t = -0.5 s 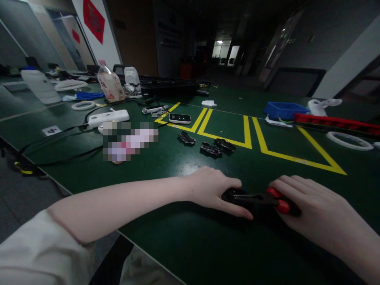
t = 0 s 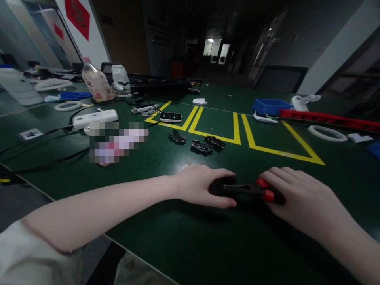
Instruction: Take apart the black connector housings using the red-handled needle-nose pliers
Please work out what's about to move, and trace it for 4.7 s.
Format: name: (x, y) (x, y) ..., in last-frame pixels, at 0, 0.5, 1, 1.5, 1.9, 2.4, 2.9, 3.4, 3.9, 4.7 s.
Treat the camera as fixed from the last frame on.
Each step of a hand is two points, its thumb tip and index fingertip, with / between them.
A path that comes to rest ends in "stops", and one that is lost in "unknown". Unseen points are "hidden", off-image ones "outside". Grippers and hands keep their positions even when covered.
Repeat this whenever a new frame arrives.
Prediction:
red-handled needle-nose pliers: (256, 190) (268, 185) (268, 185) (270, 184) (271, 185) (265, 189) (275, 182) (267, 185) (265, 188) (263, 191)
black connector housing: (222, 188) (228, 179) (233, 176) (228, 174) (227, 172) (219, 185) (226, 173) (215, 174) (218, 175) (220, 185)
left hand: (236, 206)/(236, 176) (225, 174)/(237, 166) (225, 179)/(233, 160) (224, 174)/(229, 160) (225, 176)/(225, 160) (220, 193)/(238, 180) (226, 182)/(234, 159) (214, 165)/(220, 153) (229, 193)/(231, 164) (234, 206)/(239, 184)
right hand: (270, 194)/(260, 184) (279, 189)/(272, 181) (283, 189)/(276, 182) (284, 191)/(280, 185) (284, 192)/(284, 188) (280, 195)/(275, 190) (282, 189)/(281, 182) (272, 190)/(270, 183) (271, 192)/(268, 184) (260, 194)/(266, 188)

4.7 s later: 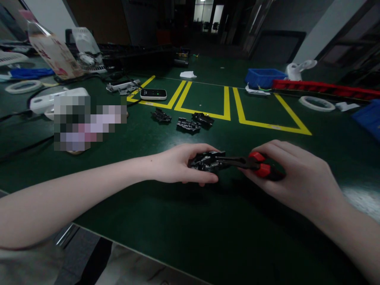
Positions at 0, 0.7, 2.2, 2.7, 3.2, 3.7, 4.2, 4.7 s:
red-handled needle-nose pliers: (251, 164) (248, 173) (238, 174) (239, 174) (239, 173) (238, 172) (234, 173) (236, 169)
black connector housing: (207, 162) (208, 175) (205, 175) (203, 175) (203, 174) (206, 172) stops
left hand: (219, 182)/(226, 159) (218, 199)/(213, 170) (216, 194)/(213, 171) (219, 193)/(207, 173) (218, 194)/(212, 171) (222, 194)/(208, 172) (226, 191)/(197, 172) (222, 192)/(199, 170)
right hand: (248, 167)/(254, 161) (249, 173)/(249, 165) (241, 176)/(239, 171) (250, 171)/(242, 165) (243, 175)/(240, 168) (247, 172)/(240, 167) (253, 172)/(236, 159) (251, 171)/(239, 161)

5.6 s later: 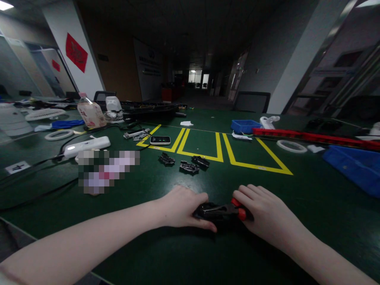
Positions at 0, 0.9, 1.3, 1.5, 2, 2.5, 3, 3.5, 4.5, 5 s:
right hand: (246, 211)/(233, 201) (244, 213)/(233, 206) (244, 213)/(232, 205) (244, 214)/(230, 204) (247, 213)/(234, 204) (244, 216)/(232, 204) (241, 213)/(238, 204) (224, 224)/(234, 209) (226, 217)/(234, 210) (225, 217)/(233, 211)

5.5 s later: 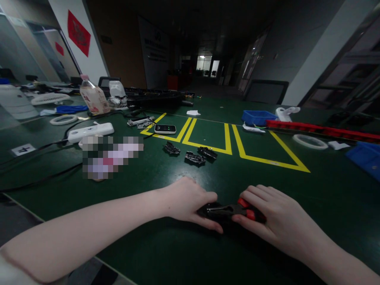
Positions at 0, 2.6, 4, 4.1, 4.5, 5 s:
left hand: (222, 237)/(204, 206) (213, 184)/(208, 170) (211, 230)/(213, 203) (213, 232)/(212, 207) (215, 241)/(202, 208) (213, 237)/(195, 212)
right hand: (233, 213)/(241, 208) (230, 214)/(241, 209) (233, 217)/(245, 213) (232, 217)/(244, 213) (232, 221)/(241, 211) (233, 221)/(240, 211)

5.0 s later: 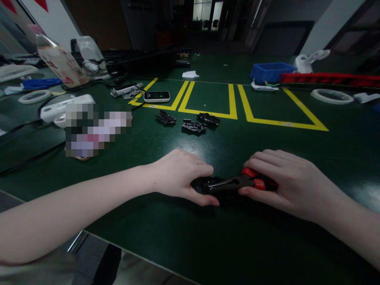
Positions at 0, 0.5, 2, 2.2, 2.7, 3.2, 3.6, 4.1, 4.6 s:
left hand: (217, 205)/(197, 182) (216, 206)/(198, 182) (215, 206)/(197, 183) (216, 206)/(197, 183) (216, 206)/(197, 183) (217, 209)/(204, 179) (219, 206)/(203, 178) (219, 205)/(201, 178) (219, 208)/(200, 179)
right hand: (240, 189)/(248, 177) (243, 178)/(246, 177) (246, 176)/(246, 172) (244, 177)/(245, 174) (247, 170)/(244, 176) (247, 168)/(244, 176) (252, 165)/(243, 170) (256, 164)/(247, 168) (255, 167)/(245, 168)

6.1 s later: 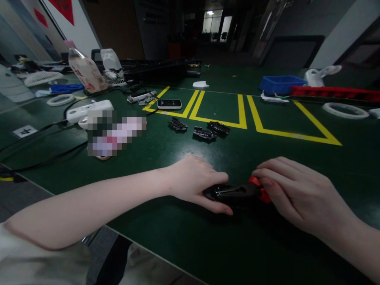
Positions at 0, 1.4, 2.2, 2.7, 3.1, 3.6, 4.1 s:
right hand: (261, 177)/(254, 180) (268, 178)/(259, 174) (260, 177)/(252, 180) (256, 182)/(250, 184) (258, 179)/(251, 181) (257, 180)/(253, 185) (258, 180)/(251, 181)

